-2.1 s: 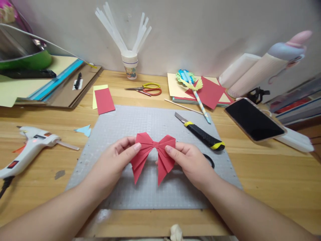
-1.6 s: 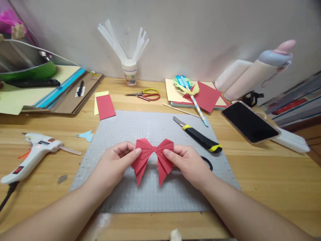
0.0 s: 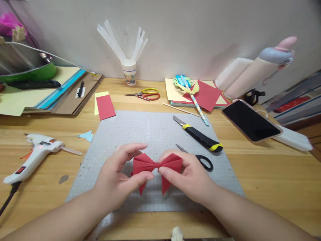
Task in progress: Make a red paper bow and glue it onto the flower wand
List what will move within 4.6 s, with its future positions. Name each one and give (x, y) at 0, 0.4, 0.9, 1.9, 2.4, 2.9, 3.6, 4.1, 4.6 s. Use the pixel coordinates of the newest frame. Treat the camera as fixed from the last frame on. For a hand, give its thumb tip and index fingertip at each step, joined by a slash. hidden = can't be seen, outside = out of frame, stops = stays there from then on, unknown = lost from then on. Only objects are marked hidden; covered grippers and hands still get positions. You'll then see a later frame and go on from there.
red paper bow: (157, 165) (156, 163) (160, 156) (167, 165) (189, 182) (169, 149) (165, 200) (160, 201) (157, 188)
paper flower wand: (191, 96) (191, 96) (191, 96) (194, 77) (138, 140) (149, 150) (146, 154) stops
left hand: (150, 170)/(146, 148) (149, 159)/(145, 144) (122, 127)/(121, 120) (194, 94)/(194, 98) (132, 185)/(138, 183) (159, 213)/(171, 207) (133, 208)/(150, 202) (132, 210)/(148, 204) (49, 167)/(32, 167)
right hand: (159, 169)/(159, 172) (157, 163)/(160, 166) (162, 152)/(162, 157) (167, 161)/(164, 164) (191, 162)/(182, 170) (173, 146)/(172, 146) (171, 188)/(171, 171) (172, 198)/(167, 194) (171, 183)/(166, 184)

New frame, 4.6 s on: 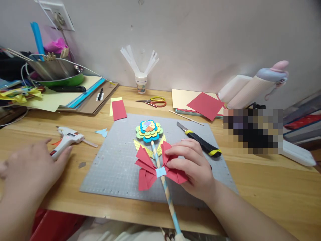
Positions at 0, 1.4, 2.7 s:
red paper bow: (160, 171) (157, 209) (169, 158)
white hot glue gun: (65, 141) (135, 147) (93, 167)
left hand: (76, 152)/(63, 150) (123, 158)/(126, 138) (104, 163)/(110, 156)
right hand: (172, 168)/(168, 168) (161, 217)/(161, 208) (186, 155)/(177, 157)

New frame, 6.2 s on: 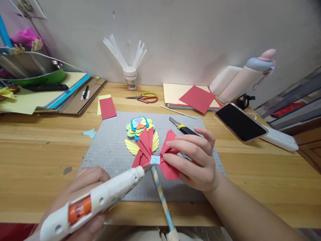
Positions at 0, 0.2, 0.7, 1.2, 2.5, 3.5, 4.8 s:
red paper bow: (155, 159) (155, 159) (162, 147) (165, 138) (155, 108) (154, 115) (157, 115)
paper flower wand: (142, 131) (142, 131) (142, 131) (142, 131) (153, 89) (156, 98) (158, 102)
white hot glue gun: hidden hidden hidden (60, 146) (49, 149) stops
right hand: (175, 155)/(167, 161) (175, 154)/(168, 161) (175, 148)/(171, 148) (169, 141)/(170, 139) (164, 107)/(160, 106) (164, 115)/(161, 113) (165, 112)/(173, 109)

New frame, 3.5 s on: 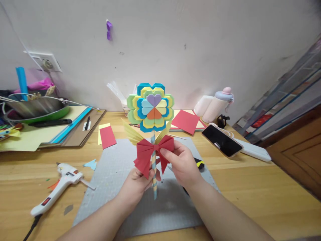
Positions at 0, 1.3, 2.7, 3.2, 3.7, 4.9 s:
red paper bow: (154, 149) (155, 148) (135, 145) (136, 148) (136, 147) (132, 145)
paper flower wand: (153, 132) (155, 134) (135, 131) (135, 135) (135, 134) (131, 133)
left hand: (157, 170)/(158, 174) (159, 169)/(158, 176) (127, 150)/(91, 129) unknown
right hand: (161, 149)/(159, 146) (162, 146)/(167, 141) (132, 182)/(132, 180) (132, 184)/(130, 183) stops

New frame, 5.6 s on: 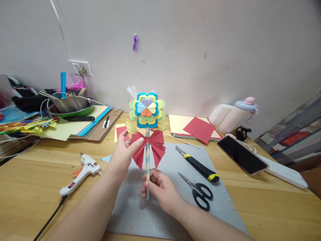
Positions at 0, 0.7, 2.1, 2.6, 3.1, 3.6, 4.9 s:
red paper bow: (148, 143) (145, 145) (146, 145) (146, 145) (153, 141) (149, 142) (158, 169)
paper flower wand: (147, 131) (144, 134) (145, 134) (146, 134) (153, 130) (149, 131) (154, 159)
left hand: (143, 136)/(133, 128) (145, 141)/(138, 132) (147, 144)/(145, 142) (147, 147)/(144, 144) (134, 135)/(129, 132) (134, 136)/(134, 135) (139, 162)/(139, 158)
right hand: (143, 182)/(144, 180) (142, 184)/(143, 182) (142, 184)/(143, 183) (142, 185)/(144, 183) (147, 176)/(147, 175) (145, 178)/(145, 176) (170, 212)/(170, 216)

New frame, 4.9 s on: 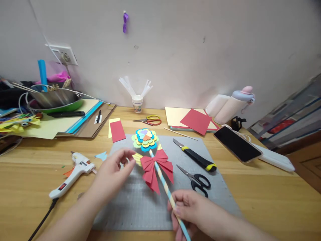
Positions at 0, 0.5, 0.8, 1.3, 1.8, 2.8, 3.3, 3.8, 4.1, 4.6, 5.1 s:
red paper bow: (156, 164) (159, 182) (159, 182) (160, 184) stops
paper flower wand: (151, 153) (152, 172) stops
left hand: (136, 159)/(135, 154) (139, 181)/(143, 177) (140, 181)/(139, 185) (149, 179)/(145, 185) (149, 179)/(146, 181) (151, 181)/(147, 184) (152, 180)/(147, 181) (152, 181)/(147, 182) (151, 182)/(147, 182) (151, 181)/(146, 182) (152, 183)/(159, 178)
right hand: (170, 208)/(170, 210) (193, 215)/(198, 225) (171, 163)/(172, 167) (158, 164)/(164, 167) (158, 168)/(161, 169) (159, 168)/(160, 169) (160, 171)/(157, 168) (161, 170)/(157, 169) (161, 171)/(158, 170) (161, 170)/(157, 169) (173, 170)/(186, 177)

